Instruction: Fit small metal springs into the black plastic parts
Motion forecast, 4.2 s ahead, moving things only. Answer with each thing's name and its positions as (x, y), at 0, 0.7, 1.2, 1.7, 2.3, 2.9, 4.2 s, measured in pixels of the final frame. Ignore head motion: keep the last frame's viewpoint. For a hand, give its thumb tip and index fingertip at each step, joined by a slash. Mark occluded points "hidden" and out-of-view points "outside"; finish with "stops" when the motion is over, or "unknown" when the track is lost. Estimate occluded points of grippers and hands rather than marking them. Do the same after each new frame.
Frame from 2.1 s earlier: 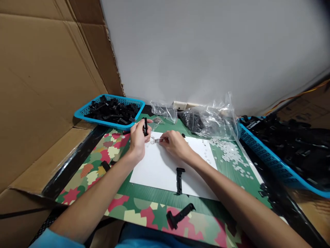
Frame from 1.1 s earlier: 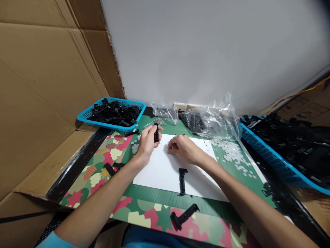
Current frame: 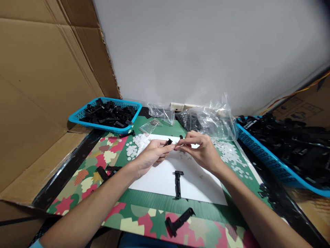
black plastic part: (168, 143) (168, 145) (175, 153) (175, 154) (177, 148) (177, 148) (181, 158)
thin metal pick tool: hidden hidden hidden hidden hidden (188, 156) (199, 148)
left hand: (178, 144)/(175, 150) (180, 145)/(176, 152) (182, 146)/(182, 156) (181, 148)/(183, 157) (181, 149)/(180, 160) (181, 150)/(180, 161) (183, 162)/(183, 159)
right hand: (177, 145)/(175, 146) (178, 146)/(177, 146) (186, 144)/(184, 144) (184, 145)/(182, 147) (184, 148)/(184, 149) (184, 147)/(187, 154) (199, 147)/(193, 152)

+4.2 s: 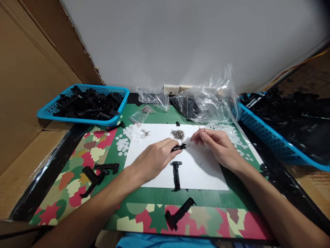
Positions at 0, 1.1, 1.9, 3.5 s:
thin metal pick tool: (198, 134) (196, 140) (209, 134) hidden
left hand: (181, 152)/(181, 148) (181, 156)/(178, 154) (181, 153)/(182, 146) (143, 136)/(155, 135)
right hand: (199, 134)/(191, 140) (192, 136)/(190, 147) (206, 131)/(199, 140) (257, 123)/(256, 121)

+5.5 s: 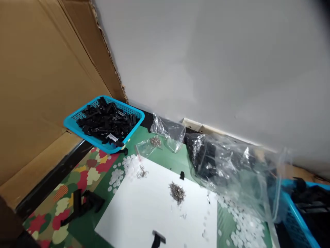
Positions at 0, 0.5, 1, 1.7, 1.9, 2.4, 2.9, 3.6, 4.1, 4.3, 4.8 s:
black plastic part: (157, 241) (157, 241) (157, 241) (157, 241) (157, 241) (152, 240) (156, 220) (162, 216) (168, 220) stops

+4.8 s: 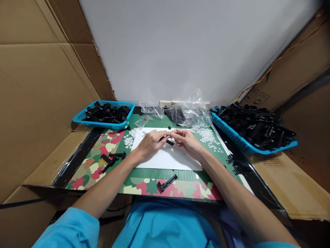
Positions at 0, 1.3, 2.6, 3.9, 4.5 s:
black plastic part: (169, 142) (167, 137) (171, 137) (168, 130) (168, 131)

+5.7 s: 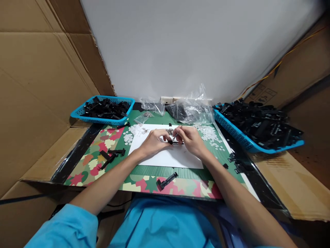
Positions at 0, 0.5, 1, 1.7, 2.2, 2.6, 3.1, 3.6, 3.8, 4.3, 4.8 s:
black plastic part: (174, 143) (172, 142) (171, 142) (172, 142) (154, 111) (143, 108) stops
thin metal pick tool: (177, 134) (175, 133) (175, 133) (175, 133) (181, 124) (151, 128) hidden hidden hidden hidden hidden
left hand: (172, 144)/(171, 141) (171, 145)/(169, 143) (171, 144)/(168, 144) (171, 143)/(167, 143) (153, 114)/(150, 114) (137, 107)/(140, 109) stops
right hand: (175, 127)/(175, 137) (172, 131)/(174, 140) (172, 131)/(174, 141) (173, 131)/(173, 139) (180, 124)/(179, 131) (152, 129)/(150, 129) (151, 129)/(149, 130) (150, 129)/(149, 129) (151, 130)/(150, 131) (152, 130)/(149, 130) (150, 134)/(149, 134)

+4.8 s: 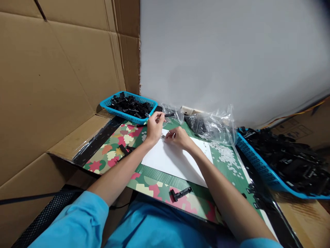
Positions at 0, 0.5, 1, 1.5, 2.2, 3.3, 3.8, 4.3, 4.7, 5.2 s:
black plastic part: (168, 115) (168, 115) (168, 115) (174, 125) (189, 138) (193, 141) (192, 142) (190, 142) (190, 146) (189, 150)
thin metal pick tool: hidden hidden hidden hidden hidden hidden hidden hidden (207, 146) (197, 149)
left hand: (165, 113)/(166, 116) (165, 113)/(166, 116) (164, 113)/(166, 116) (174, 124)/(176, 124) (188, 140)/(190, 139) (191, 144)/(193, 145) (191, 145)/(192, 145) (190, 143)/(191, 144) (193, 150)/(194, 145) (192, 155)/(191, 150)
right hand: (167, 140)/(166, 139) (169, 140)/(167, 142) (166, 141)/(164, 142) (183, 135)/(183, 135) (191, 149)/(191, 150) (195, 144)/(195, 140) (196, 143)/(196, 143) (196, 142)/(193, 144) (201, 143)/(201, 147) (195, 147)/(195, 151)

